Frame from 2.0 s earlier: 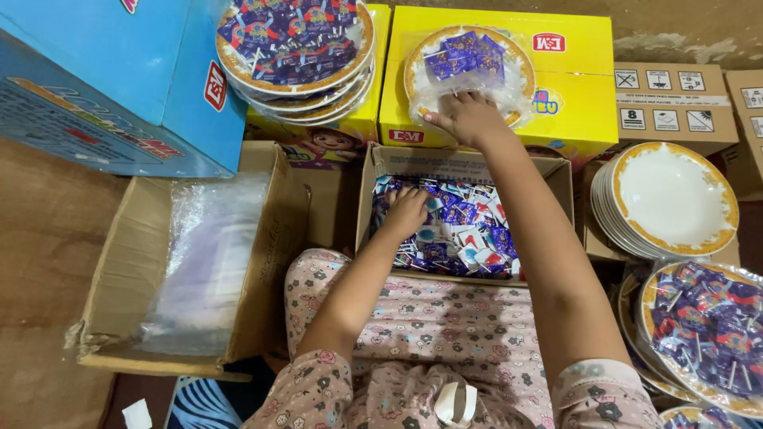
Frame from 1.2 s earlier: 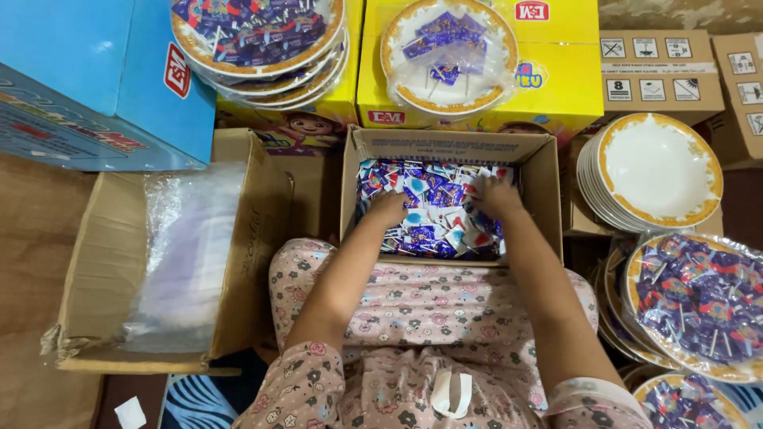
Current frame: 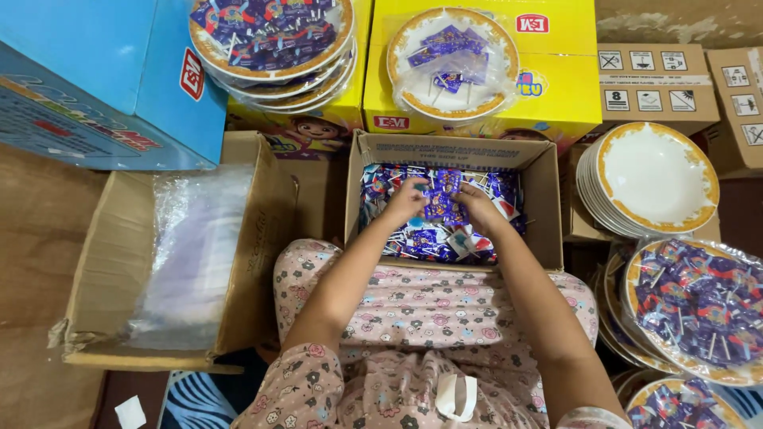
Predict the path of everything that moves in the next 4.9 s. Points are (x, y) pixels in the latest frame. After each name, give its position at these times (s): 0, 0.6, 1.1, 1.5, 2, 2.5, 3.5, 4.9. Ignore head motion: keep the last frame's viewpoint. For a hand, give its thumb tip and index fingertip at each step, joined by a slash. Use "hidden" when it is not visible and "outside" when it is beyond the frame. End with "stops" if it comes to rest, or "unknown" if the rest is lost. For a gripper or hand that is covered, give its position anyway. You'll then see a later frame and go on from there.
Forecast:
purple wrapped lollipop: (441, 197) (425, 202) (413, 207) (430, 193) (437, 118) (414, 154) (444, 79) hidden
purple wrapped lollipop: hidden (454, 186) (454, 190) (455, 194) (449, 81) (435, 80) stops
left hand: (428, 201)/(425, 180) (409, 200)/(427, 196) (414, 220)/(413, 204) (434, 208)/(438, 187) (433, 123)/(436, 105) (403, 153)/(402, 122) (410, 192)/(412, 180) (409, 213)/(412, 208)
right hand: (448, 197)/(444, 190) (469, 188)/(474, 179) (470, 199)/(468, 197) (468, 181)/(462, 175) (466, 97)/(461, 95) (447, 135)/(444, 134) (431, 105)/(433, 91) (460, 152)/(471, 160)

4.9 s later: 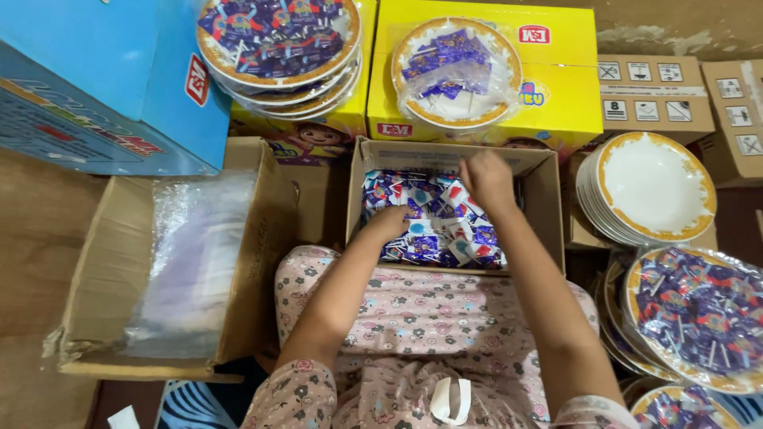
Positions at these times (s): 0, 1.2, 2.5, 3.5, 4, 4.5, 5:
bunch of purple wrapped lollipops: hidden (473, 177) (451, 80) (443, 85) stops
bunch of purple wrapped lollipops: hidden hidden hidden hidden hidden (437, 198) (406, 184)
left hand: (407, 222)/(411, 216) (444, 200)/(448, 192) (407, 180)/(414, 173) (407, 215)/(412, 212) (412, 212)/(416, 210) (425, 207)/(425, 194) (401, 186)/(398, 179)
right hand: (459, 163)/(470, 170) (505, 201)/(503, 204) (435, 101)/(443, 86) (482, 219)/(485, 199) (478, 192)/(484, 187) (450, 193)/(446, 191) (471, 243)/(470, 236)

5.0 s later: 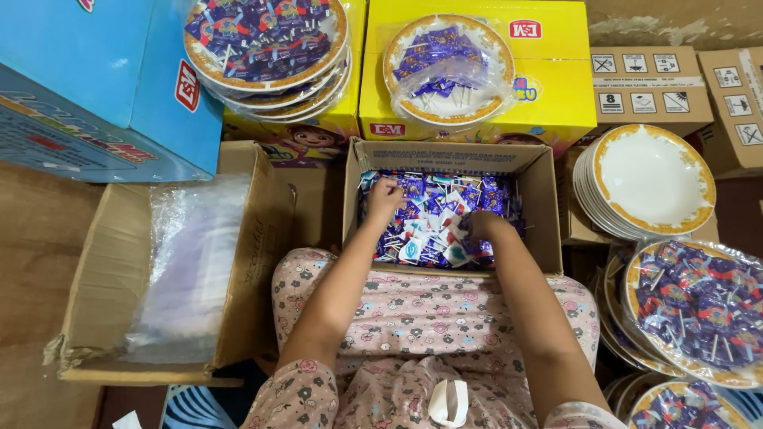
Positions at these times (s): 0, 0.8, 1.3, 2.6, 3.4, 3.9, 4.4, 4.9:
bunch of purple wrapped lollipops: (405, 187) (425, 199) (420, 191) (447, 83) stops
bunch of purple wrapped lollipops: hidden hidden hidden hidden hidden hidden (449, 206) (431, 202)
left hand: (401, 189)/(397, 182) (412, 201)/(407, 181) (415, 196)/(405, 179) (406, 174)/(405, 171) (417, 199)/(419, 191) (414, 210)/(418, 205) (440, 208)/(440, 197) (428, 204)/(426, 190)
right hand: (474, 244)/(472, 238) (449, 208)/(451, 205) (436, 198)/(438, 198) (448, 98)/(455, 88) (498, 156)/(492, 148) (476, 224)/(487, 196) (454, 212)/(450, 187) (447, 197)/(445, 175)

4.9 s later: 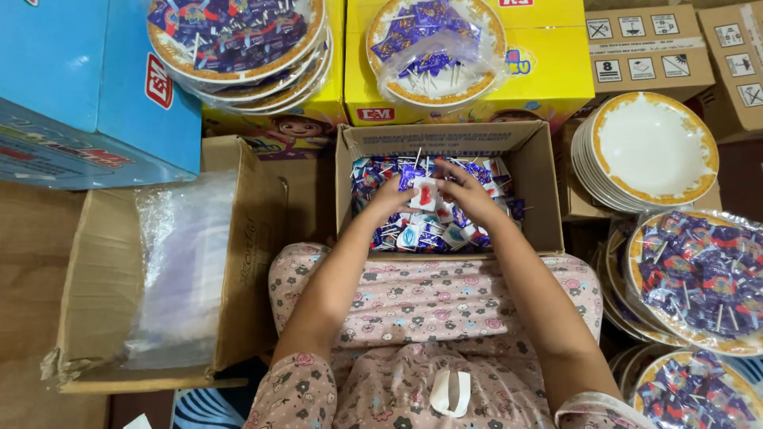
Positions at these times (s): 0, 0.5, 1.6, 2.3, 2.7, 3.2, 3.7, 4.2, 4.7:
bunch of purple wrapped lollipops: (422, 188) (431, 186) (416, 171) (421, 169) (438, 79) (434, 62) stops
left hand: (419, 191)/(416, 177) (422, 200)/(420, 189) (408, 177)/(403, 171) (421, 180)/(415, 172) (408, 164)/(410, 153) (407, 165)/(409, 156) (415, 187)/(418, 177) (413, 194)/(417, 186) (407, 185)/(406, 173)
right hand: (437, 184)/(434, 160) (438, 184)/(441, 166) (439, 203)/(439, 201) (421, 201)/(418, 208) (447, 114)/(443, 124) (443, 74)/(443, 63) (465, 133)/(469, 134) (477, 188)/(471, 189) (434, 177)/(432, 176)

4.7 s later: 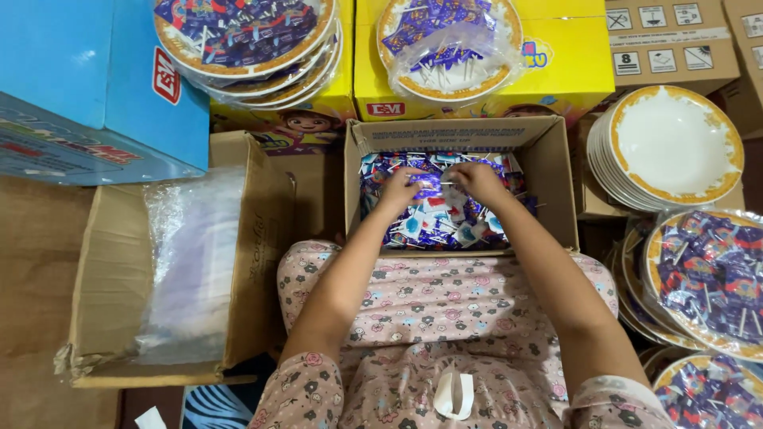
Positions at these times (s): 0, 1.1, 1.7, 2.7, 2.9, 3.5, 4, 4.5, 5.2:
bunch of purple wrapped lollipops: (427, 185) (423, 181) (432, 183) (439, 62) stops
left hand: (422, 184)/(420, 171) (416, 185)/(415, 172) (427, 180)/(418, 169) (413, 54)/(413, 44) (416, 59)/(417, 42) (427, 184)/(426, 177) (428, 209)/(428, 188) (433, 208)/(440, 194) (415, 192)/(417, 179)
right hand: (449, 175)/(447, 174) (493, 175)/(493, 177) (451, 194)/(451, 190) (447, 85)/(449, 94) (429, 65)/(436, 62) (470, 179)/(472, 176) (452, 202)/(445, 195) (459, 204)/(460, 200) (444, 202)/(449, 194)

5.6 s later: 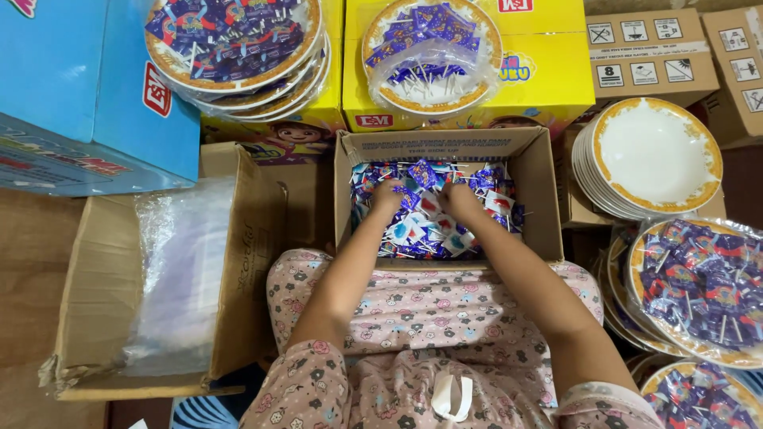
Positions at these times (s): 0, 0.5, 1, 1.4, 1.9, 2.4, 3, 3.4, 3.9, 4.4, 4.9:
bunch of purple wrapped lollipops: (415, 184) (425, 164) (442, 96) (417, 72) stops
purple and white wrapped red lollipop: hidden hidden hidden hidden hidden hidden hidden (452, 171) (448, 171) (459, 93) (434, 103)
left hand: (404, 194)/(402, 183) (423, 162)/(416, 152) (439, 91)/(420, 70) (437, 91)/(408, 67) (398, 178)/(391, 160) (407, 192)/(403, 182) (406, 219)/(408, 217) (419, 203)/(421, 201) (418, 213)/(417, 212) (420, 186)/(421, 169) (423, 112)/(433, 103)
right hand: (440, 202)/(443, 204) (433, 201)/(435, 202) (452, 125)/(449, 137) (434, 64)/(431, 74) (398, 90)/(417, 64) (452, 163)/(453, 159) (428, 207)/(430, 195) (445, 171)/(449, 174) (447, 168)/(451, 160) (469, 97)/(465, 93) (481, 117)/(480, 108)

